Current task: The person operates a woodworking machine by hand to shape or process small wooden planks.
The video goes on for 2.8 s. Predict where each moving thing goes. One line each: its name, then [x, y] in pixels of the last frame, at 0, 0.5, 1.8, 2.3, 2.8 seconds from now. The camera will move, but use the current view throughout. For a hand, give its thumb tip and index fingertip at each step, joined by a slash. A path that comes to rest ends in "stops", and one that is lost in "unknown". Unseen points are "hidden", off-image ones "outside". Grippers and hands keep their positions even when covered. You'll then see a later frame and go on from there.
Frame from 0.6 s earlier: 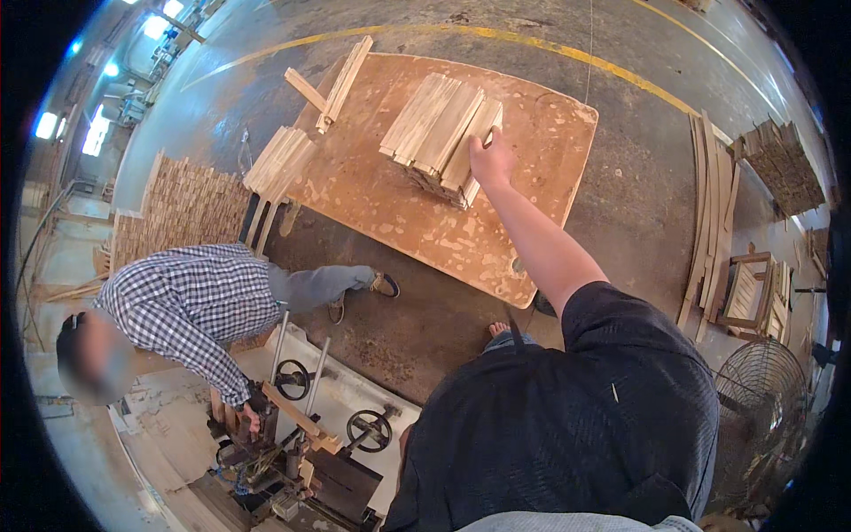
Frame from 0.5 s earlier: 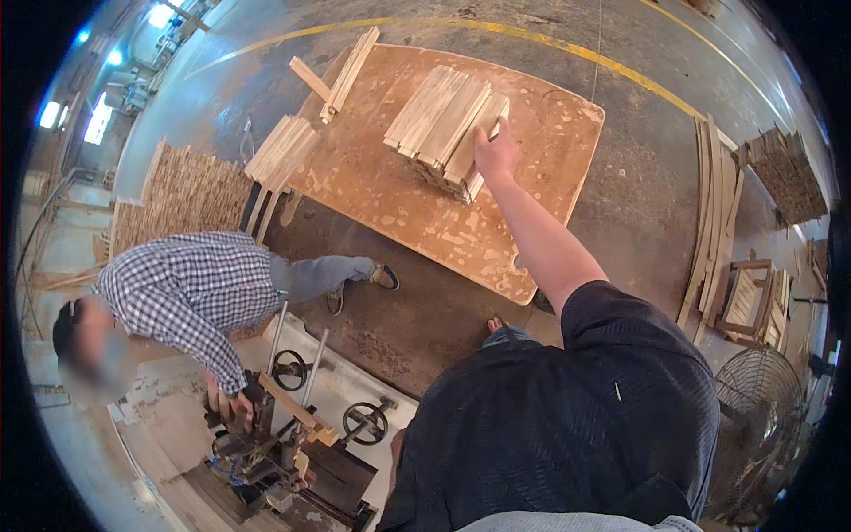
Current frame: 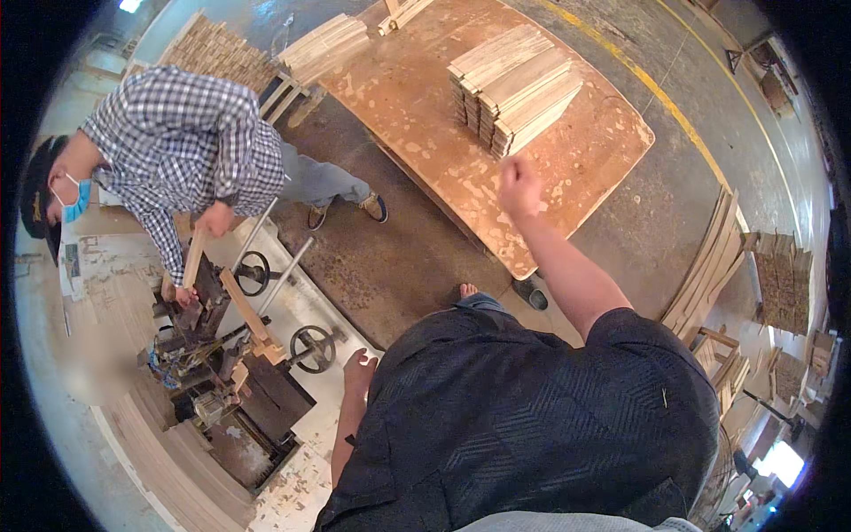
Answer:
left hand: [375, 360]/[363, 350] [366, 382]/[355, 375] [265, 362]/[244, 366] [263, 363]/[244, 367] [291, 368]/[287, 367]
right hand: [505, 165]/[506, 163] [430, 275]/[432, 272] [318, 257]/[326, 239] [324, 268]/[326, 247] [309, 266]/[317, 246]

